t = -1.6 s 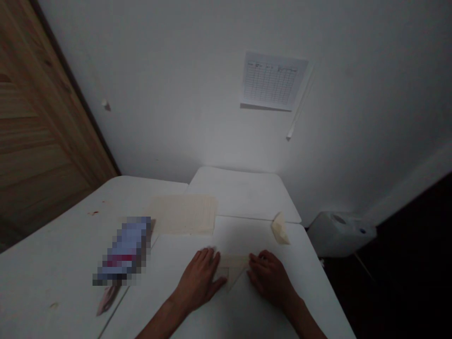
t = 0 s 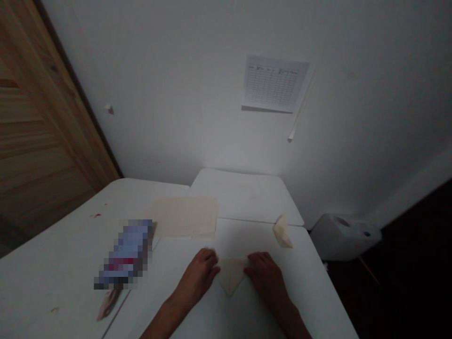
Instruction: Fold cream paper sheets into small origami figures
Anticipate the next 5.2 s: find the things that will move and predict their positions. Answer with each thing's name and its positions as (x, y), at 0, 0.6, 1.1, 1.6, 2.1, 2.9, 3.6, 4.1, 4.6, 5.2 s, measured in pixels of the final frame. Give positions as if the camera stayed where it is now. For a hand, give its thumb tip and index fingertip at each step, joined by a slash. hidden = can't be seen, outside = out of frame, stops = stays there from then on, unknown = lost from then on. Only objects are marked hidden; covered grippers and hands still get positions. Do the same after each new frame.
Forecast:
cream folded origami paper: (230, 273) (231, 273) (238, 260) (236, 254) (231, 254) (236, 255) (228, 253) (226, 254) (224, 255) (222, 259)
left hand: (218, 267)/(220, 265) (217, 268)/(223, 255) (219, 253)/(222, 258) (210, 262)/(221, 258) (219, 265)/(223, 261) (219, 258)/(221, 260) (219, 258)/(219, 263) (217, 263)/(222, 265) (209, 272)/(222, 268) (202, 285)/(217, 274)
right hand: (250, 267)/(246, 259) (250, 264)/(248, 265) (256, 252)/(257, 255) (262, 264)/(253, 260) (235, 276)/(230, 261) (254, 271)/(251, 261) (231, 262)/(224, 259) (231, 262)/(222, 257) (230, 265)/(217, 258) (231, 267)/(218, 259)

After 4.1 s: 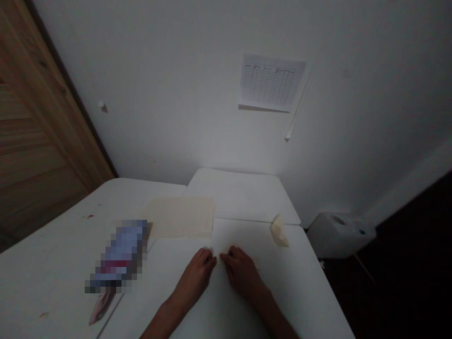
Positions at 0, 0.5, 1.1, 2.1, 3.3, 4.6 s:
cream folded origami paper: (222, 254) (221, 256) (219, 259) (217, 263) (240, 258) (242, 259)
left hand: (213, 263)/(219, 266) (206, 273)/(218, 268) (198, 286)/(213, 275) (201, 283)/(211, 274) (235, 265)/(233, 267) (234, 264)/(242, 263)
right hand: (227, 262)/(219, 258) (227, 265)/(214, 259) (227, 267)/(214, 260) (229, 268)/(217, 257) (247, 257)/(246, 241) (252, 263)/(243, 260)

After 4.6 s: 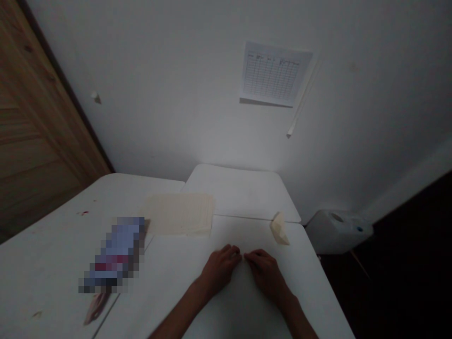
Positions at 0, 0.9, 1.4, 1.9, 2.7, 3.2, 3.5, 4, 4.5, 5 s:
cream folded origami paper: (242, 256) (242, 257) (245, 257) (240, 257) (230, 263) (229, 262) (228, 258) (229, 251) stops
left hand: (234, 262)/(241, 260) (235, 264)/(243, 264) (235, 264)/(242, 264) (234, 262)/(239, 264) (221, 278)/(221, 264) (218, 276)/(218, 276) (214, 274)/(218, 276) (215, 276)/(225, 267) (220, 255)/(222, 243) (223, 251)/(226, 242)
right hand: (251, 261)/(242, 257) (251, 261)/(244, 256) (257, 263)/(251, 258) (247, 258)/(242, 256) (253, 259)/(248, 253) (253, 261)/(251, 256) (246, 265)/(247, 265) (233, 260)/(233, 256) (235, 256)/(232, 251) (236, 256)/(231, 249)

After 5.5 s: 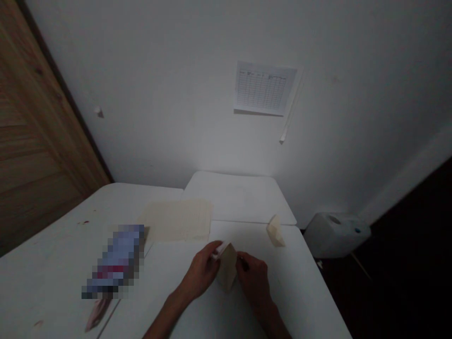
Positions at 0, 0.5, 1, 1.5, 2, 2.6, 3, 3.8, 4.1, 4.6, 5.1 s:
cream folded origami paper: (227, 266) (228, 272) (230, 270) (227, 275) (226, 276) (225, 274) (226, 271) (228, 274) (229, 275) (231, 273) (233, 272)
left hand: (218, 260)/(223, 244) (216, 266)/(229, 251) (210, 278)/(228, 267) (209, 281)/(224, 272) (209, 280)/(224, 275) (220, 276)/(223, 274) (224, 272)/(228, 264) (222, 272)/(231, 262) (222, 272)/(231, 260) (223, 270)/(231, 261) (228, 274)/(230, 260)
right hand: (239, 260)/(232, 257) (244, 262)/(237, 258) (247, 267)/(239, 263) (239, 270)/(234, 265) (236, 275)/(229, 274) (231, 288)/(229, 274) (230, 288)/(228, 273) (235, 276)/(229, 261) (236, 275)/(231, 259) (248, 280)/(241, 267) (248, 273)/(246, 275)

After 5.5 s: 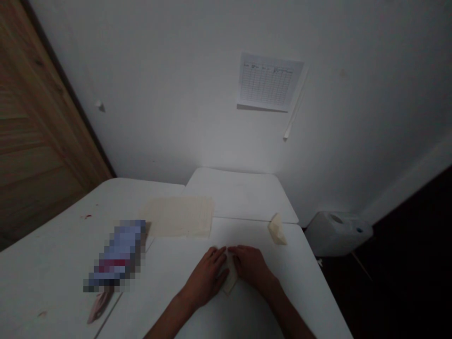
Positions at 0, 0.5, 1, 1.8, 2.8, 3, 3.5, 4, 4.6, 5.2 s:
left hand: (226, 271)/(230, 261) (222, 271)/(227, 262) (215, 276)/(222, 268) (213, 278)/(225, 265) (220, 276)/(229, 268) (222, 292)/(234, 276) (226, 285)/(231, 275) (226, 290)/(230, 278) (211, 276)/(218, 273) (211, 277)/(215, 279)
right hand: (236, 257)/(228, 252) (232, 262)/(227, 245) (225, 284)/(227, 246) (225, 283)/(226, 246) (248, 278)/(243, 267) (248, 279)/(243, 266) (245, 279)/(237, 270) (240, 276)/(234, 276) (244, 273)/(238, 270) (247, 275)/(243, 274)

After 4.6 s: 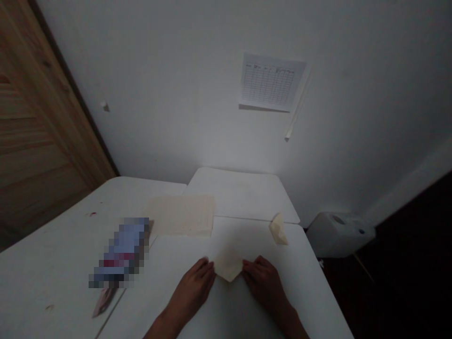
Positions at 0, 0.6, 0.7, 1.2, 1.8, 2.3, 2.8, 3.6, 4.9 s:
cream folded origami paper: (228, 266) (228, 269) (228, 268) (227, 278) (229, 278) (228, 274) stops
left hand: (212, 274)/(219, 271) (212, 275)/(216, 277) (212, 274)/(216, 277) (215, 267)/(218, 268) (220, 267)/(221, 274) (217, 265)/(216, 267) (215, 265)/(215, 271) (213, 270)/(216, 276) (214, 264)/(212, 271)
right hand: (245, 271)/(239, 269) (248, 274)/(243, 272) (248, 273)/(244, 271) (244, 270)/(242, 266) (245, 267)/(241, 265) (245, 266)/(245, 257) (245, 268)/(243, 262) (247, 274)/(247, 274) (245, 265)/(243, 264)

